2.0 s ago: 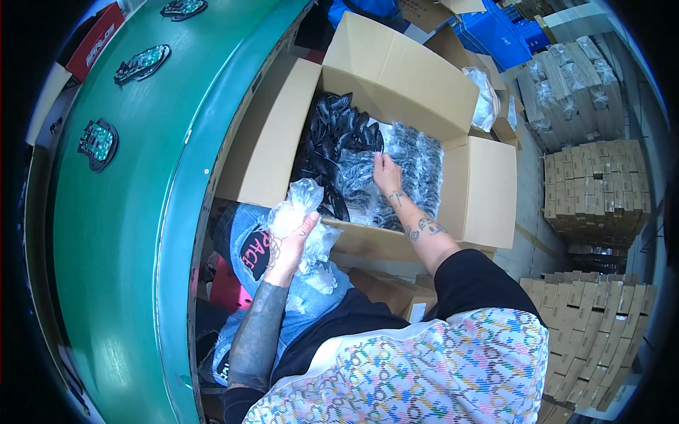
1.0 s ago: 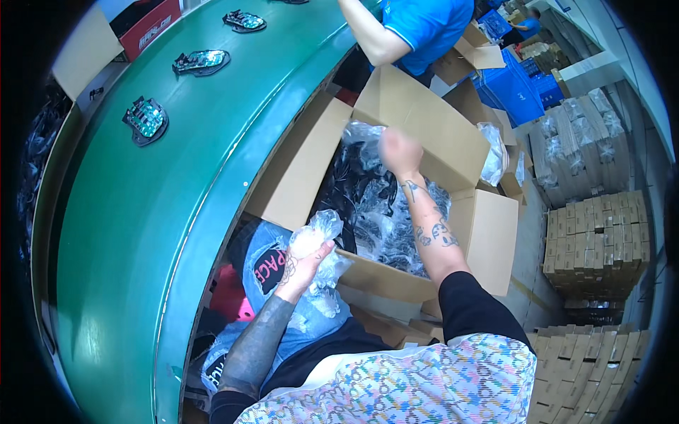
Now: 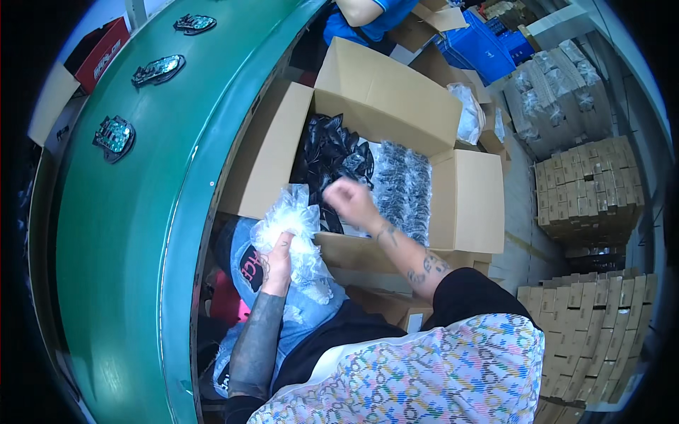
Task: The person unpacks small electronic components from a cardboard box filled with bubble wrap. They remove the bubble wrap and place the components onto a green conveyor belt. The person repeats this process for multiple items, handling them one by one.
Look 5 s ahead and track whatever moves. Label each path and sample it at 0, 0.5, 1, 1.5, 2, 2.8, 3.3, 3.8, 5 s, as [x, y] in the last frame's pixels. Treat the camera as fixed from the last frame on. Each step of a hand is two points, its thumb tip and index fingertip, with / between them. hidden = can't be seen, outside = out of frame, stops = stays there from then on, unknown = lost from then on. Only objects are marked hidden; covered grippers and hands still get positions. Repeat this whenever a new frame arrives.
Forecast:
crumpled bundle of clear plastic wrap: [290, 226] [297, 227] [297, 228] [299, 228] [299, 227] [297, 232] [293, 226] [291, 240] hidden
clear plastic wrap strip: hidden [359, 197] [354, 180] [356, 161] [352, 133] [292, 191] hidden hidden hidden
left hand: [289, 232]/[283, 217] [295, 232]/[286, 212] [296, 234]/[286, 214] [298, 234]/[288, 214] [298, 235]/[289, 214] [283, 224]/[277, 210] [290, 225]/[295, 216] [312, 223]/[309, 206] [355, 260]/[340, 251]
right hand: [326, 195]/[326, 195] [356, 160]/[363, 152] [352, 160]/[359, 161] [359, 142]/[361, 139] [368, 117]/[368, 114] [316, 197]/[316, 200] [295, 248]/[297, 237] [266, 296]/[239, 265] [294, 216]/[269, 227]

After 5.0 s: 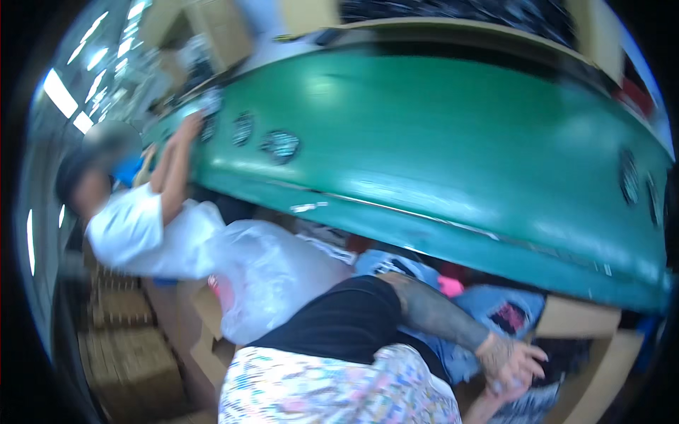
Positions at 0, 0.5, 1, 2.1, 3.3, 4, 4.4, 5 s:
crumpled bundle of clear plastic wrap: hidden [519, 338] [517, 341] [519, 342] [525, 340] [524, 335] [525, 328] [533, 334]
clear plastic wrap strip: hidden hidden [515, 374] [566, 393] [588, 382] [567, 369] [565, 363] [537, 384]
left hand: [499, 395]/[511, 382] [523, 351]/[523, 343] [522, 353]/[523, 343] [523, 357]/[525, 346] [523, 351]/[537, 338] [523, 350]/[536, 337] [522, 351]/[536, 338] [516, 362]/[553, 326]
right hand: [556, 353]/[541, 324] [537, 381]/[529, 374] [506, 378]/[516, 382] [566, 404]/[573, 401] [585, 392]/[598, 394] [573, 382]/[580, 382] [578, 382]/[587, 382] [549, 383]/[558, 374]

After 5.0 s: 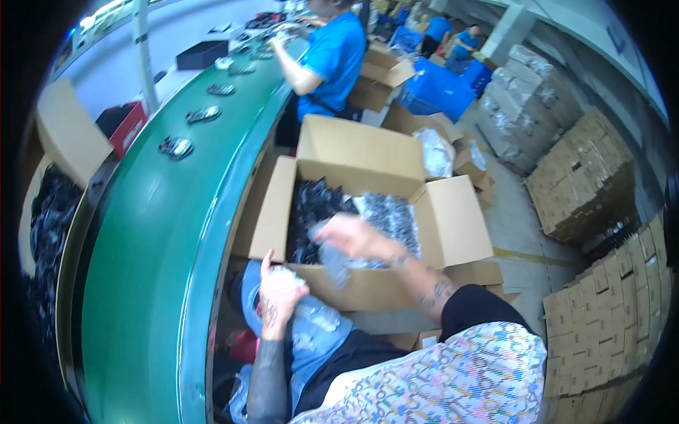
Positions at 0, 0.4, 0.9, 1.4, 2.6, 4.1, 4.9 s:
crumpled bundle of clear plastic wrap: [284, 279] [277, 291] [229, 306] hidden hidden hidden hidden
clear plastic wrap strip: [332, 255] [288, 283] hidden hidden hidden hidden hidden
left hand: [312, 288]/[278, 257] [288, 308]/[275, 288] [233, 294]/[217, 282] [244, 347]/[248, 333] outside [288, 346]/[274, 333] [327, 212]/[298, 215]
right hand: [331, 242]/[320, 237] [292, 282]/[286, 277] [270, 328]/[264, 307] [249, 364]/[226, 351] [260, 377]/[258, 375] [320, 278]/[301, 268] [348, 197]/[353, 195]

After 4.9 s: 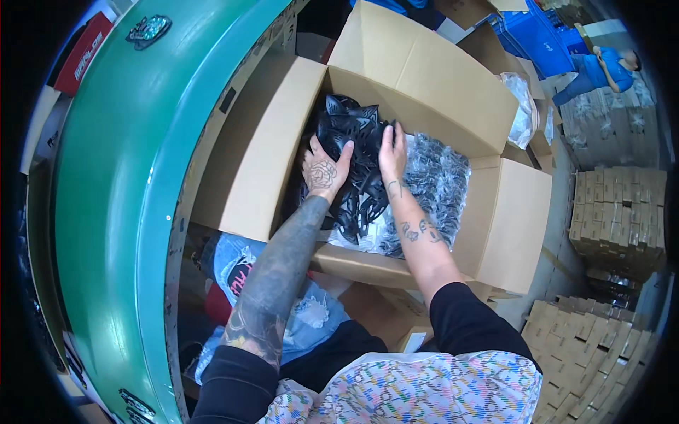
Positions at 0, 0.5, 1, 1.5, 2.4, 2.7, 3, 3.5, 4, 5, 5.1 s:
bunch of black plastic parts: [358, 138] [352, 134] [348, 122] [347, 130] outside hidden hidden hidden hidden hidden hidden
left hand: [353, 145]/[312, 136] [335, 129]/[312, 141] [363, 136]/[320, 118] [371, 151]/[333, 126] [392, 61]/outside unknown
right hand: [390, 128]/[398, 122] [380, 119]/[384, 116] [385, 115]/[366, 110] [380, 129]/[362, 124] [434, 13]/outside unknown

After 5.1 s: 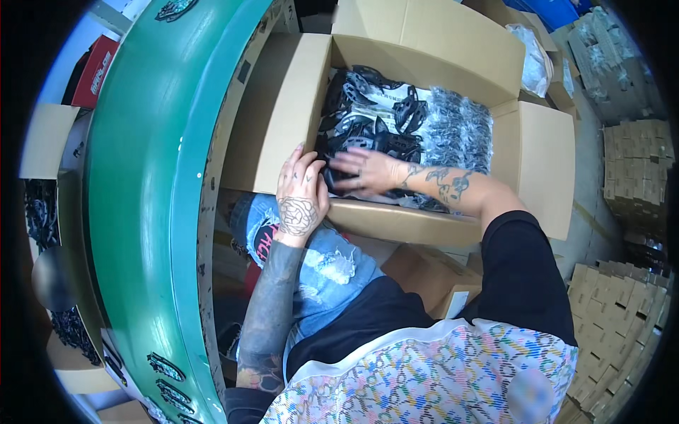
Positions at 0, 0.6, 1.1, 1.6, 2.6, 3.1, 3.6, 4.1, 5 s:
bunch of black plastic parts: [363, 142] [380, 114] [371, 114] [370, 96] [365, 90] [362, 84] [363, 81] [303, 3] [33, 200]
left hand: [318, 177]/[321, 162] [328, 186]/[335, 174] [333, 165]/[335, 156] [348, 125]/[351, 99] [375, 83]/[342, 76] [380, 88]/[351, 75] [386, 101]/[361, 73] [384, 35]/outside unknown
right hand: [360, 188]/[337, 180] [398, 179]/[377, 168] [407, 182]/[377, 165] [382, 87]/[389, 73] [386, 74]/[393, 77] [381, 71]/[381, 69] [385, 75]/[375, 69] outside unknown

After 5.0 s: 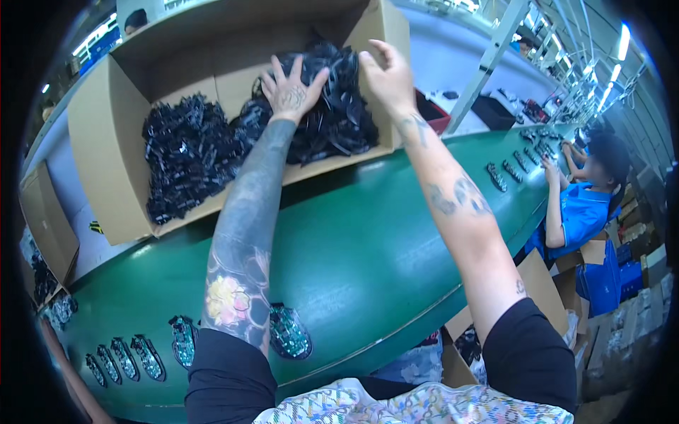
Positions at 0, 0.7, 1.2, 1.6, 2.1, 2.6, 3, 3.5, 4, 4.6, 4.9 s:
bunch of black plastic parts: [324, 83] [336, 106] hidden hidden hidden hidden hidden hidden hidden hidden hidden
bunch of black plastic parts: hidden [476, 339] [460, 335] [477, 316] [476, 314] [481, 314] [479, 319] [483, 317] [486, 307] [545, 312] [559, 270]
left hand: [327, 74]/[300, 55] [342, 129]/[349, 112] [467, 307]/[489, 302] [437, 345]/[435, 339] [452, 336]/[452, 326] [486, 308]/[476, 289] [489, 313]/[481, 296] [488, 320]/[486, 300] [491, 317]/[489, 303] [543, 329]/[544, 317] [555, 291]/[560, 270]
right hand: [366, 56]/[377, 46] [512, 324]/[517, 320] [444, 365]/[443, 353] [464, 328]/[468, 317] [477, 337]/[484, 325] [496, 316]/[502, 320] [492, 318]/[498, 319] [490, 320]/[498, 319] [498, 311]/[491, 304] [542, 317]/[540, 308] [547, 269]/[542, 256]

